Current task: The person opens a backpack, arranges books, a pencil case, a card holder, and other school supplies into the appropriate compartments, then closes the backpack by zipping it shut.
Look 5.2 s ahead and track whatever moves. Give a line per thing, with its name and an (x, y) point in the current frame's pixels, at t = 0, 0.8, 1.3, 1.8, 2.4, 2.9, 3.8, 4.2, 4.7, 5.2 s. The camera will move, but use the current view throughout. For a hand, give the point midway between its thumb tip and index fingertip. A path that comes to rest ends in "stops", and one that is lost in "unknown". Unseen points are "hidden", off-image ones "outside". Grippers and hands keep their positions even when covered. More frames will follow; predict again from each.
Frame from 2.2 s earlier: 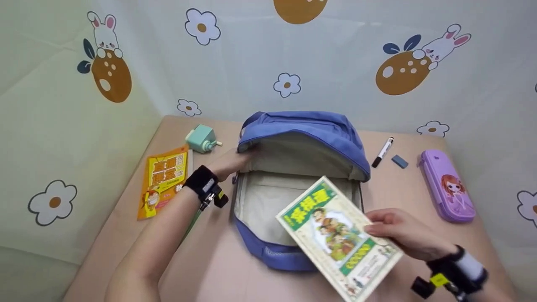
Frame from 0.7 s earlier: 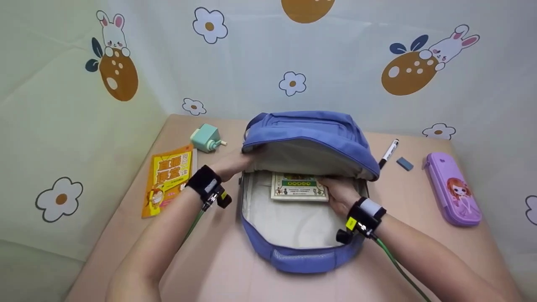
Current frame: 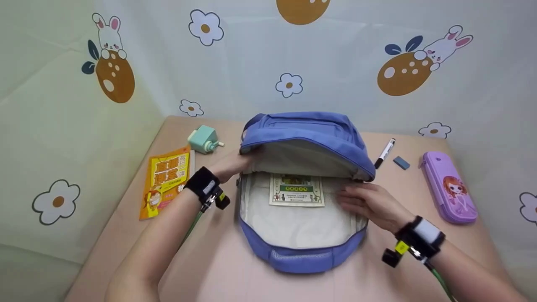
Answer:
orange and yellow book: (167, 181) (167, 181) (167, 181) (167, 181) (167, 181) (172, 182) (170, 185) (170, 179) (168, 163) (222, 166)
left hand: (259, 146) (259, 147) (257, 145) (257, 153) (242, 175) (183, 175) (159, 190) (155, 182) (157, 166) (202, 164)
right hand: (342, 192) (356, 171) (349, 170) (348, 166) (348, 167) (347, 166) stops

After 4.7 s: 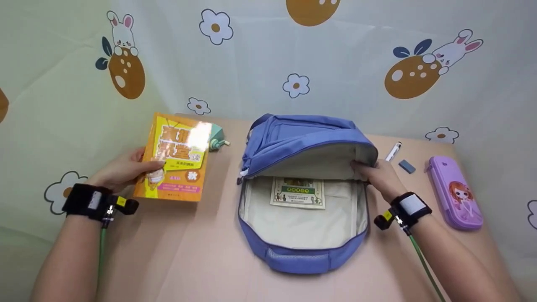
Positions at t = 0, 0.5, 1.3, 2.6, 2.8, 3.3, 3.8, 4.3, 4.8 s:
blue backpack: (305, 190) (306, 190) (305, 168) stops
orange and yellow book: (175, 158) (228, 162) (304, 225) (292, 197) (294, 197) (294, 200) (298, 197) (302, 191) (298, 192)
left hand: (164, 161) (208, 160) (294, 219) (280, 195) (281, 194) (270, 208) (278, 207) (282, 195) (279, 182)

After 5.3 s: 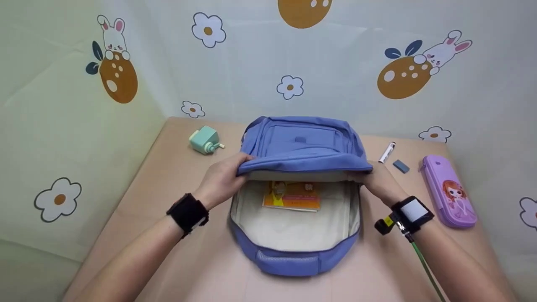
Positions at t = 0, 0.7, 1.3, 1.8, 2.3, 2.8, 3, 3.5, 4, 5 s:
blue backpack: (300, 174) (299, 190) (300, 192) (299, 192) (301, 179) (298, 191) stops
left hand: (249, 170) (243, 204) (247, 224) (259, 229) (322, 218) (342, 229) (334, 227) (332, 218) (340, 224) (341, 245)
right hand: (346, 176) (361, 199) (358, 215) (356, 220) (360, 208) (354, 204) (357, 202) (355, 197) (359, 198) (362, 217)

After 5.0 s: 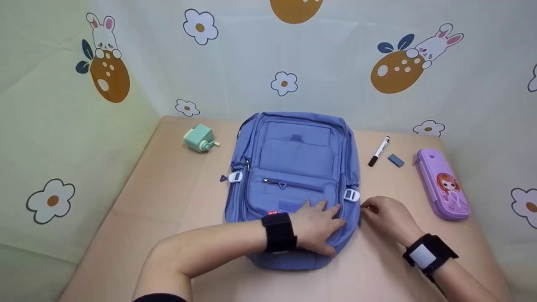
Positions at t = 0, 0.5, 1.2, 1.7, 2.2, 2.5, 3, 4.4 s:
blue backpack: (294, 188) (294, 188) (294, 188) (294, 188) (293, 188) (293, 187) (293, 187) (294, 175)
left hand: (337, 239) (326, 233) (324, 234) (324, 237) (306, 238) (303, 234) (302, 233) (299, 220)
right hand: (358, 212) (359, 212) (359, 230) (358, 229) (359, 230) (358, 232) (354, 241) (347, 225)

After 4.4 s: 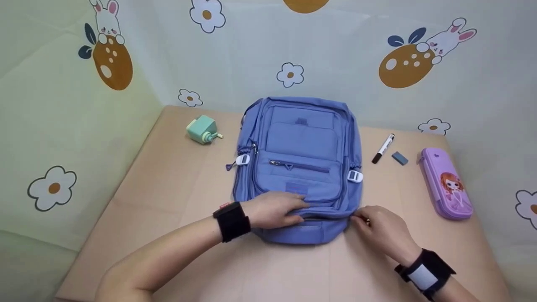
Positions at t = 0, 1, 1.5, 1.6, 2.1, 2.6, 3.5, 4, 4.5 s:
left hand: (303, 215) (287, 209) (282, 210) (278, 210) (261, 208) (263, 204) (263, 204) (263, 204) (265, 208)
right hand: (349, 221) (328, 234) (324, 233) (325, 233) (327, 234) (317, 234) (285, 227) (321, 219) (320, 216)

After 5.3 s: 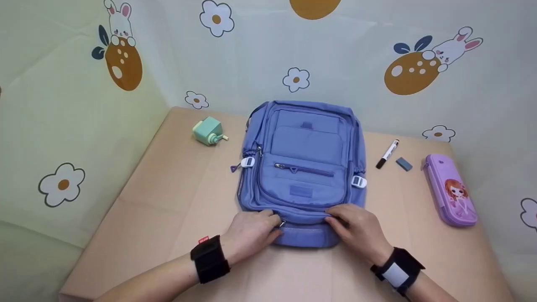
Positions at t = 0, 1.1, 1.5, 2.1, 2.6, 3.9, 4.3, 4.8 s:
left hand: (274, 231) (249, 219) (251, 220) (252, 219) (232, 206) (231, 201) (231, 188) (233, 174)
right hand: (323, 218) (321, 220) (301, 219) (275, 216) (276, 217) (261, 211) stops

